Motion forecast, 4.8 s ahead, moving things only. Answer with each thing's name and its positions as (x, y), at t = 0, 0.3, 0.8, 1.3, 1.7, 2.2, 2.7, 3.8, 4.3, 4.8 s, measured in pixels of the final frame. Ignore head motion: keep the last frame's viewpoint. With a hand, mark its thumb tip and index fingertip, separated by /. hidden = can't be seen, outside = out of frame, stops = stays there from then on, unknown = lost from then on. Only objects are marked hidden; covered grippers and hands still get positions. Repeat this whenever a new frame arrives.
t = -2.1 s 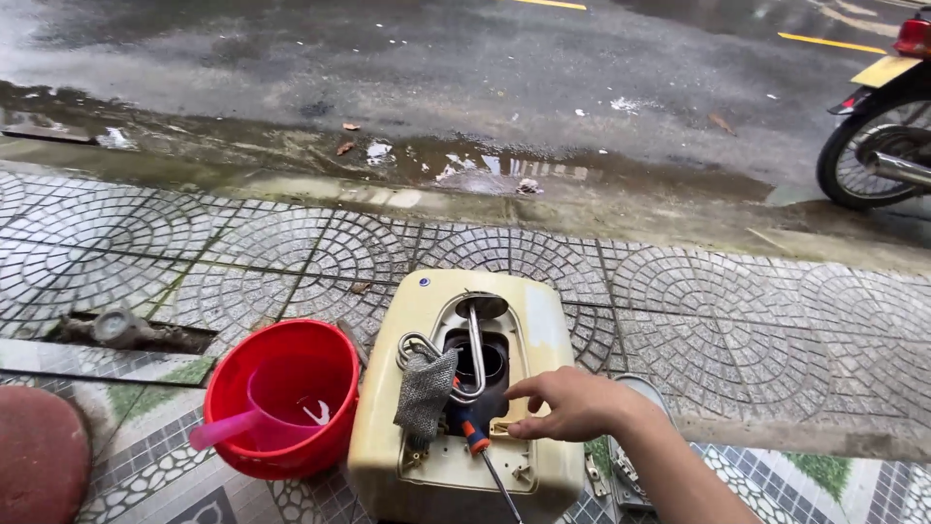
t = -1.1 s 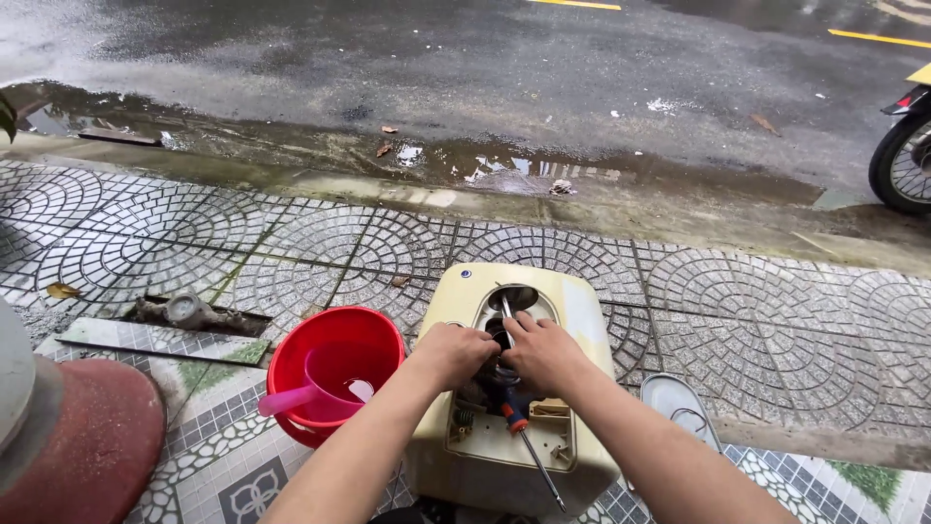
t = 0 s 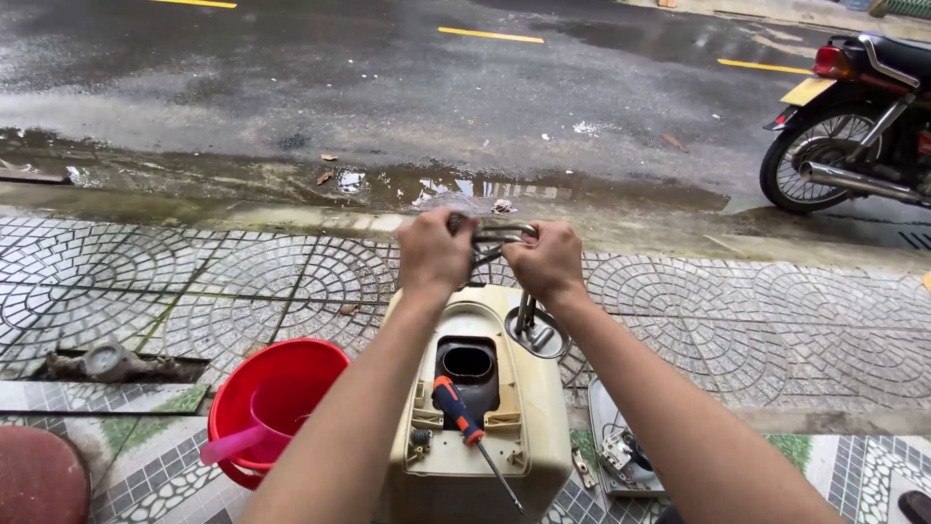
metal heating element with oval flange: (524, 262) (552, 267) (554, 275) (548, 276) (540, 276) (530, 289) (477, 263) (540, 266) (540, 257) (514, 250)
grey mesh scouring cloth: (463, 230) (534, 240) (515, 272) (493, 285) (487, 277) (496, 269) (458, 259) (506, 255) (502, 261) (487, 248)
left hand: (478, 224)/(475, 224) (517, 254)/(521, 242) (487, 260)/(495, 258) (475, 266)/(480, 267) (466, 267)/(472, 270) (476, 272)/(478, 272) (454, 262)/(467, 279) (505, 251)/(487, 254) (497, 252)/(490, 257) (488, 250)/(497, 262)
right hand: (512, 252)/(520, 262) (551, 244)/(546, 248) (536, 257)/(540, 255) (526, 261)/(529, 264) (523, 262)/(525, 268) (515, 274)/(518, 282) (483, 270)/(504, 278) (531, 249)/(534, 259) (533, 255)/(536, 264) (521, 250)/(539, 263)

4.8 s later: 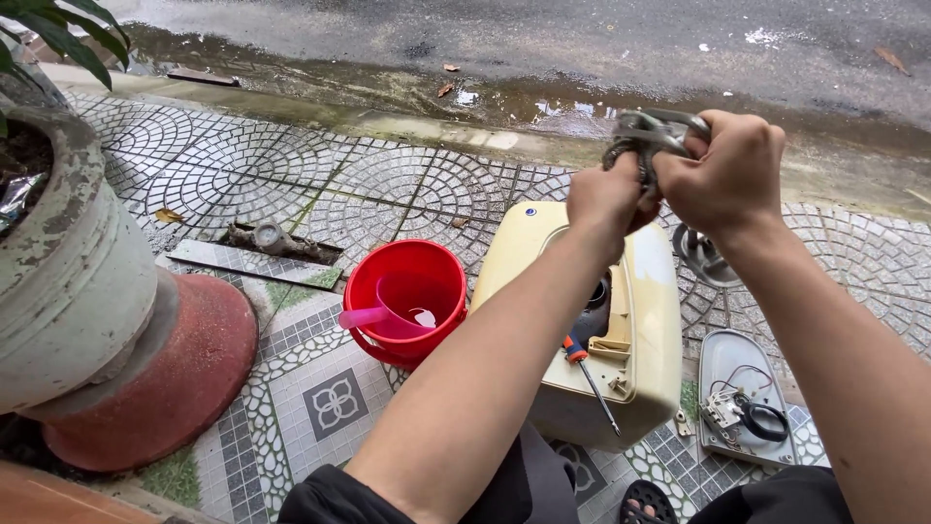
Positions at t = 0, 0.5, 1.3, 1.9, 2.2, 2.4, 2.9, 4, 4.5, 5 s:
metal heating element with oval flange: (676, 153) (675, 178) (704, 181) (664, 195) (665, 204) (675, 199) (680, 217) (682, 192) (688, 210) (682, 187)
grey mesh scouring cloth: (633, 157) (617, 179) (626, 180) (598, 180) (600, 195) (608, 198) (619, 189) (642, 200) (599, 218) (616, 219)
left hand: (634, 159)/(642, 175) (613, 193)/(616, 181) (618, 186)/(615, 189) (587, 182)/(591, 199) (577, 208)/(572, 194) (584, 215)/(592, 177) (603, 198)/(621, 159) (627, 198)/(634, 183) (585, 206)/(591, 175) (603, 195)/(608, 179)
right hand: (679, 160)/(701, 176) (653, 177)/(669, 186) (689, 163)/(690, 177) (655, 167)/(663, 170) (651, 177)/(660, 176) (654, 184)/(654, 188) (663, 224)/(660, 222) (682, 183)/(674, 182) (680, 194)/(667, 195) (670, 177)/(670, 176)

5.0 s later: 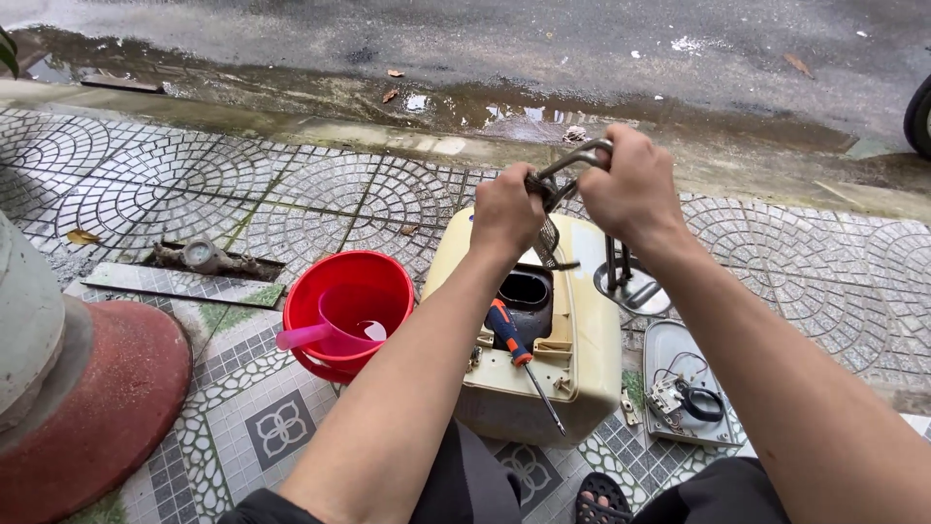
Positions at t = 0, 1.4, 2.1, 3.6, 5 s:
metal heating element with oval flange: (599, 186) (629, 197) (613, 220) (624, 182) (596, 180)
grey mesh scouring cloth: (545, 218) (605, 221) (600, 212) (579, 213) (579, 234)
left hand: (532, 195)/(536, 180) (620, 197)/(611, 208) (592, 189)/(606, 181) (557, 201)/(562, 221) (592, 198)/(589, 227)
right hand: (587, 177)/(588, 177) (627, 226)/(636, 219) (607, 241)/(612, 235) (634, 202)/(645, 200) (603, 206)/(624, 200)

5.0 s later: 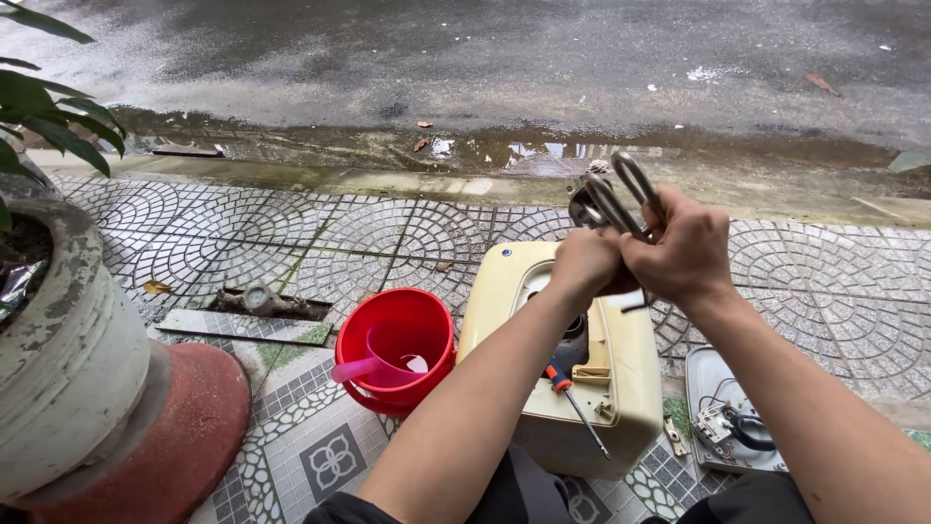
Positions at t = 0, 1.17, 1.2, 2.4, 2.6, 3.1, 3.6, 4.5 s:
metal heating element with oval flange: (623, 215) (631, 239) (627, 242) (635, 243) (655, 241) (640, 237) (574, 215) (554, 220)
grey mesh scouring cloth: (611, 265) (584, 210) (587, 210) (597, 234) (622, 253) (610, 219) (568, 211) (546, 204)
left hand: (621, 232)/(620, 257) (574, 218)/(569, 186) (579, 218)/(573, 186) (586, 237)/(596, 225) (604, 244)/(622, 242) (604, 223)/(594, 235) (569, 221)/(563, 225) (546, 210)/(546, 206)
right hand: (631, 238)/(651, 232) (642, 257)/(647, 252) (641, 260)/(646, 254) (671, 204)/(661, 240) (684, 232)/(709, 230) (635, 246)/(641, 190) (591, 252)/(570, 197) (576, 259)/(543, 207)

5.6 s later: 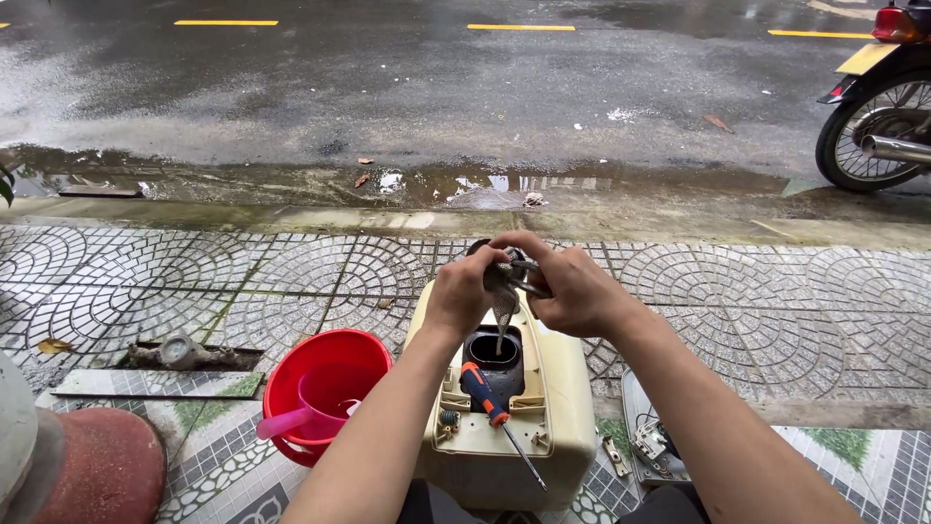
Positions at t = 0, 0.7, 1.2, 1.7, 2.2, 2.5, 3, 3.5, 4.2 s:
metal heating element with oval flange: (518, 268) (522, 251) (507, 249) (495, 270) (494, 272) (488, 258) (472, 261) (527, 297) (490, 300)
grey mesh scouring cloth: (500, 291) (501, 296) (510, 284) (484, 291) (489, 296) (492, 288) (468, 280) (480, 287) (446, 299)
left hand: (482, 276)/(502, 260) (470, 269)/(480, 273) (480, 256)/(489, 267) (478, 256)/(477, 274) (485, 269)/(479, 271) (492, 261)/(489, 263) (465, 266)/(468, 265) (461, 271)/(456, 277) (448, 304)/(443, 301)
right hand: (543, 296)/(494, 248) (547, 278)/(506, 233) (558, 272)/(518, 236) (537, 300)/(528, 292) (528, 319)/(533, 315) (519, 312)/(524, 302) (494, 310)/(505, 310) (539, 303)/(541, 297) (540, 289)/(514, 284)

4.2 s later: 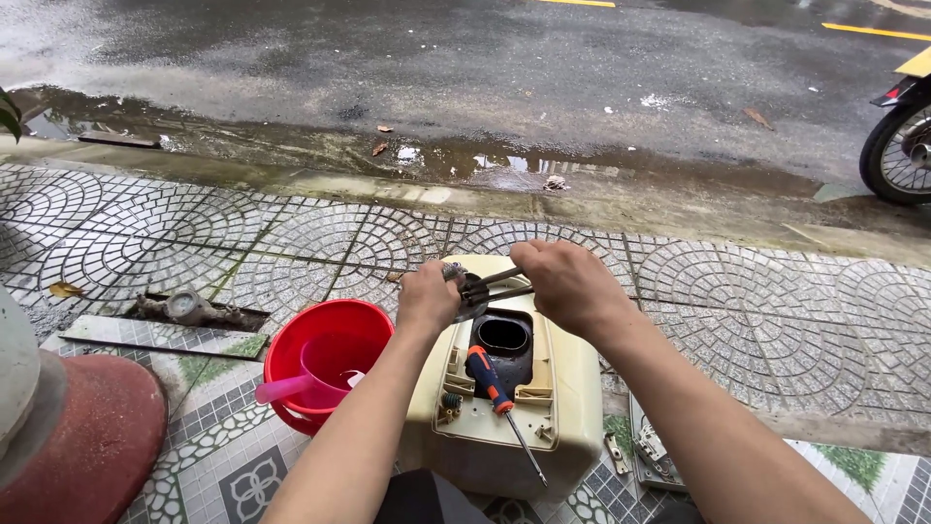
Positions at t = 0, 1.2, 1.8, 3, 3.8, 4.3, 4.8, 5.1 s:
metal heating element with oval flange: (502, 284) (568, 305) (556, 294) (641, 390) (588, 420) (594, 418) (601, 414) (602, 412)
grey mesh scouring cloth: (455, 279) (472, 332) (457, 317) stops
left hand: (457, 284)/(452, 281) (482, 317)/(464, 312) (459, 223)/(491, 235) (571, 267)/(567, 271) (570, 279)/(574, 283) (564, 292)/(570, 298) (562, 341)/(559, 323) (546, 378)/(547, 332)
right hand: (557, 277)/(530, 269) (583, 319)/(592, 305) (578, 304)/(583, 290) (624, 392)/(631, 402) (597, 424)/(600, 426) (599, 433)/(601, 434) (588, 405)/(608, 416) (598, 406)/(609, 413)

